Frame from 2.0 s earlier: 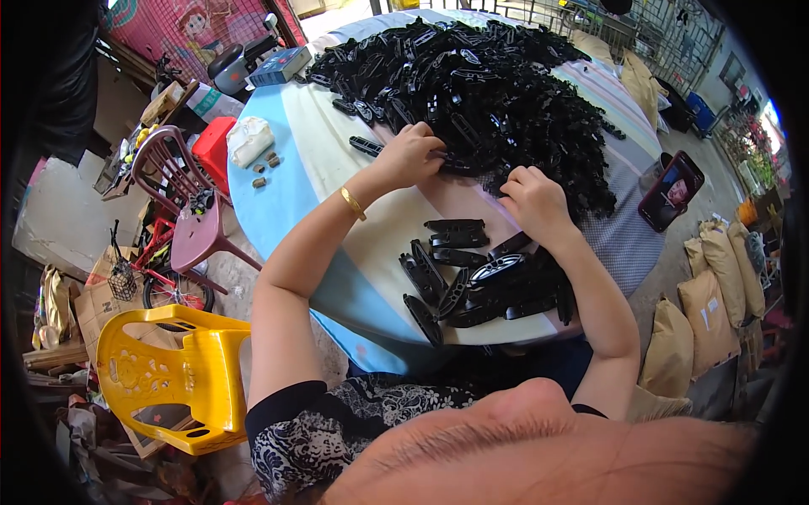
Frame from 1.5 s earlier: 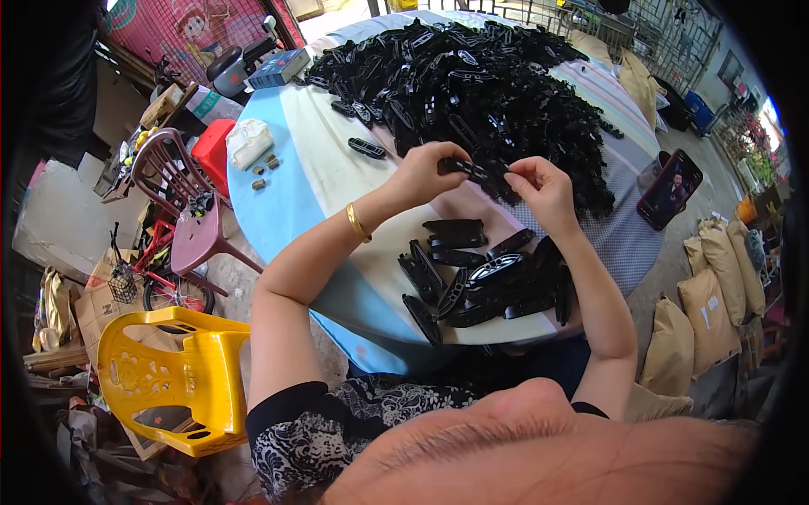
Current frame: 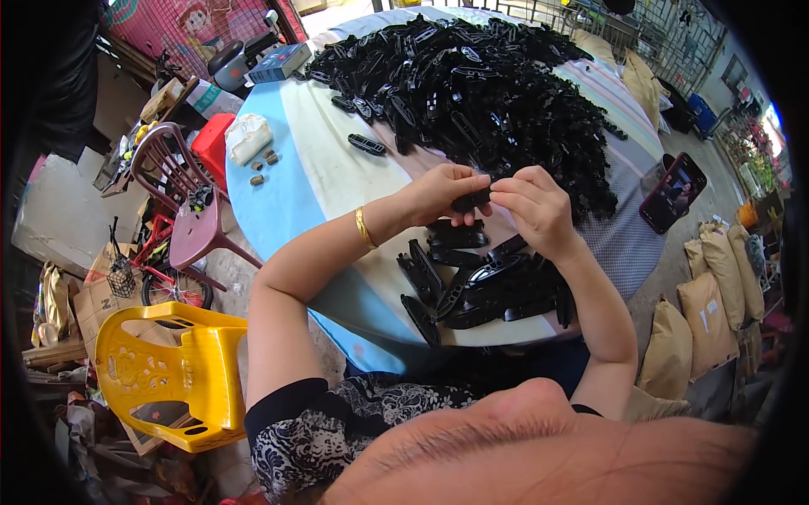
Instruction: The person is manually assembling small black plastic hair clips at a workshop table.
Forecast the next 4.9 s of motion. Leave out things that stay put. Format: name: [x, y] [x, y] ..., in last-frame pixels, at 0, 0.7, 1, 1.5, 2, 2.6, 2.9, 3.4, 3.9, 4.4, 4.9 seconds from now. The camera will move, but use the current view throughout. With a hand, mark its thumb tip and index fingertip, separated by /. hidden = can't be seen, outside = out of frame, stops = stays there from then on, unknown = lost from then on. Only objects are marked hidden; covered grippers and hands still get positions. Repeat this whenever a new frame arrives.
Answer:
black plastic hair clip: [471, 199] [493, 195] [495, 252] stops
black plastic hair clip: hidden hidden hidden [436, 154] [479, 173] [481, 173] [477, 184] [473, 188] [484, 198] hidden hidden
black plastic hair clip: [367, 145] [367, 145] [367, 145] [367, 145] [367, 145] [367, 145] [367, 145] [367, 145] [367, 145] [411, 145] [471, 165]
left hand: [481, 173]/[488, 191] [471, 205]/[492, 181] [470, 232]/[486, 205] [430, 164]/[430, 153] [478, 184]/[485, 171] [483, 182]/[489, 168] [475, 159]/[492, 171] [475, 200]/[481, 191] [473, 211]/[487, 191] [390, 144]/[402, 136] [468, 176]/[470, 156]
right hand: [505, 202]/[498, 194] [490, 206]/[492, 183] [510, 195]/[513, 182] [514, 189]/[513, 175] [504, 185]/[518, 178] [505, 185]/[505, 181] [506, 191]/[501, 183] [501, 202]/[494, 191] [504, 181]/[499, 168] [502, 198]/[504, 194] [501, 180]/[508, 169]

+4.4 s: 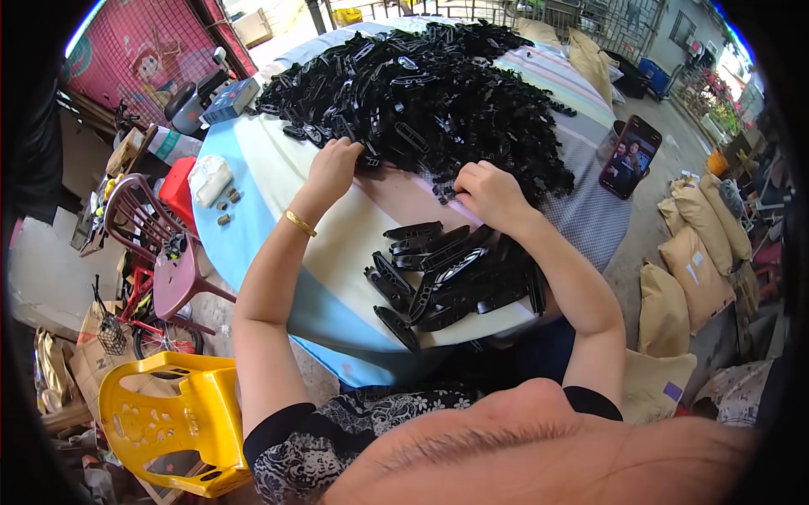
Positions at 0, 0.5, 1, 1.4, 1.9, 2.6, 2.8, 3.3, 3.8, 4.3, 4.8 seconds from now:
black plastic hair clip: [364, 160] [419, 169] [437, 178] [437, 177] [434, 171] [428, 200] [435, 188] [460, 246] [466, 260] stops
left hand: [346, 163]/[356, 153] [421, 181]/[421, 161] [432, 187]/[435, 170] [434, 186]/[435, 168] [425, 165]/[434, 155] [429, 179]/[445, 192] [430, 204]/[438, 175] [453, 263]/[474, 232] [399, 148]/[415, 136] [442, 178]/[442, 155] [433, 159]/[446, 151]
right hand: [460, 195]/[462, 191] [454, 179]/[459, 167] [451, 177]/[457, 171] [457, 177]/[456, 171] [460, 171]/[460, 166] [460, 199]/[449, 191] [445, 195]/[444, 176] [465, 173]/[458, 164] [460, 188]/[458, 178] [463, 169]/[467, 167] [468, 169]/[468, 162]

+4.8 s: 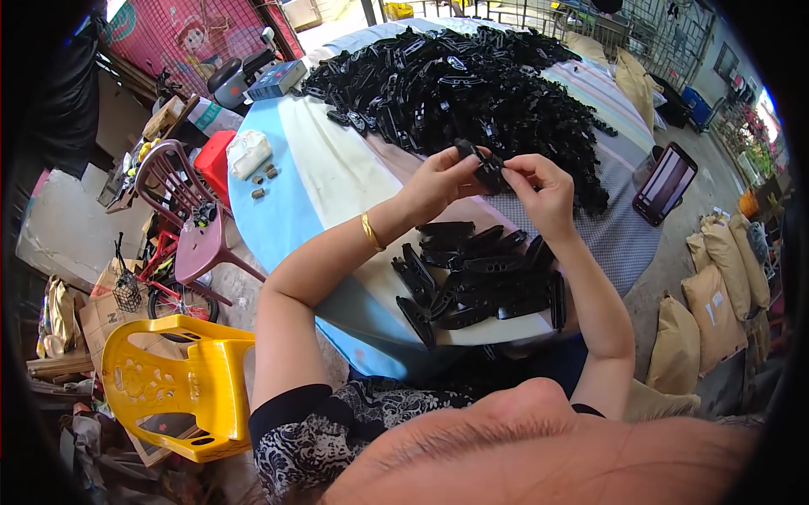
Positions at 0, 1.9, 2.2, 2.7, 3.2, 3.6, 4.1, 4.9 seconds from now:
black plastic hair clip: [482, 165] [498, 243] hidden hidden hidden hidden hidden hidden
black plastic hair clip: hidden hidden hidden [458, 141] [470, 171] [482, 186] [481, 172] [476, 183]
left hand: [473, 160]/[485, 154] [489, 237]/[506, 215] [442, 122]/[416, 113] [448, 148]/[445, 136] [467, 181]/[470, 165] [479, 195]/[482, 180] [479, 180]/[485, 163] [470, 196]/[478, 178]
right hand: [506, 175]/[506, 168] [502, 185]/[497, 175] [499, 197]/[500, 191] [509, 173]/[511, 169] [514, 220]/[509, 212] [499, 191]/[503, 183] [501, 181]/[502, 176] [488, 196]/[487, 179]

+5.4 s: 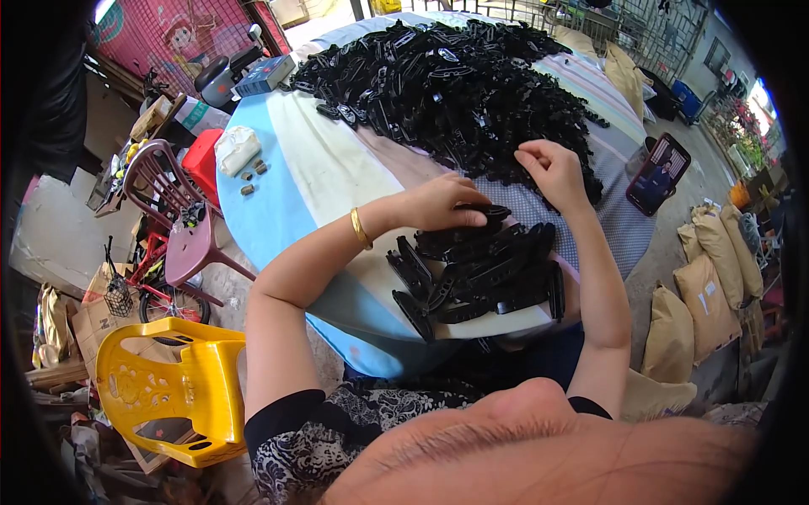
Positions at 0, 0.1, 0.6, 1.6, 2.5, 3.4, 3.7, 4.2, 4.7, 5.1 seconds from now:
black plastic hair clip: hidden hidden hidden [478, 163] [463, 179] [504, 229] hidden hidden hidden hidden
black plastic hair clip: hidden hidden hidden hidden hidden hidden [448, 158] [451, 145] [467, 160] [470, 163]
left hand: [479, 214]/[486, 198] [477, 190]/[480, 184] [483, 169]/[486, 159] [470, 172]/[471, 157] [470, 157]/[480, 166] [489, 239]/[508, 213] [439, 161]/[459, 153] [452, 156]/[451, 138] [477, 174]/[479, 158] [479, 179]/[482, 162]
right hand: [513, 161]/[515, 150] [510, 169]/[510, 162] [509, 177]/[513, 174] [496, 170]/[496, 163] [493, 182]/[485, 176] [513, 165]/[507, 160] [501, 192]/[505, 184] [502, 171]/[501, 164] [496, 170]/[497, 166] [495, 170]/[493, 164]

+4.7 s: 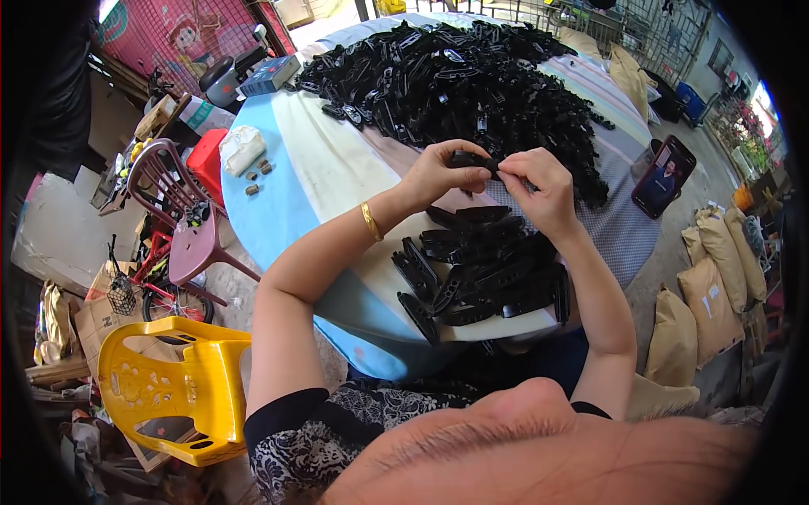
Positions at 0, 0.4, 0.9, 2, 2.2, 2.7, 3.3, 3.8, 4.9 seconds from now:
black plastic hair clip: [475, 162] [478, 165] [476, 179] hidden hidden hidden hidden hidden hidden
black plastic hair clip: hidden hidden hidden hidden hidden [477, 164] [471, 163] [471, 183] hidden
bunch of assembled black hair clips: [482, 268] [482, 268] [482, 268] [482, 268] [482, 268] [482, 268] [482, 268] [482, 268] [548, 358]
left hand: [485, 176]/[487, 160] [486, 181]/[490, 164] [476, 154]/[484, 175] [509, 155]/[478, 154] [483, 124]/[461, 120] [475, 172]/[472, 158] [477, 175]/[475, 157] [462, 192]/[462, 164] [528, 340]/[554, 324]
right hand: [504, 172]/[505, 168] [504, 172]/[501, 166] [508, 181]/[499, 176] [506, 186]/[517, 180] [508, 182]/[515, 180] [504, 169]/[507, 165] [501, 180]/[498, 166] [504, 187]/[490, 185] [555, 348]/[563, 329]

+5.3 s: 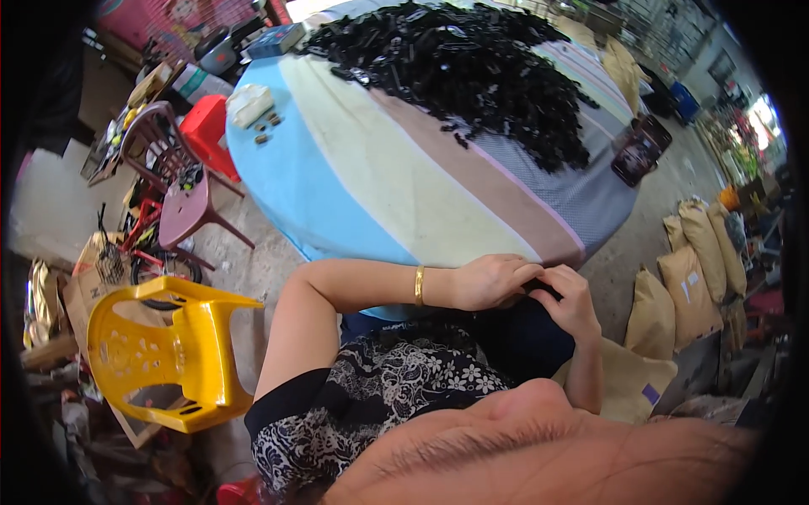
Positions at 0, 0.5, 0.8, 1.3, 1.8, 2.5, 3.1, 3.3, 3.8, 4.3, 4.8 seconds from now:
black plastic hair clip: hidden hidden hidden hidden hidden hidden [428, 60] [441, 60] [518, 72] [495, 203] [499, 199]
heap of black plastic clip parts: [455, 71] [455, 71] [455, 71] [452, 76] [453, 82] [448, 100] [469, 95] stops
left hand: [513, 295]/[537, 273] [414, 99]/[410, 83] [347, 46]/[338, 51] [354, 29]/[362, 35] [375, 38]/[384, 38] [416, 67]/[408, 49] [438, 63]/[430, 48] [452, 59]/[441, 48] [523, 83]/[520, 66] [483, 209]/[498, 192] [498, 210]/[499, 191]
right hand: [532, 295]/[537, 280] [526, 269]/[528, 257] [516, 107]/[522, 97] [437, 24]/[459, 28] [426, 39]/[437, 42] [439, 62]/[447, 61] [523, 146]/[530, 144] [520, 173]/[528, 162] [494, 223]/[491, 211] [533, 189]/[532, 181] [516, 208]/[519, 201]

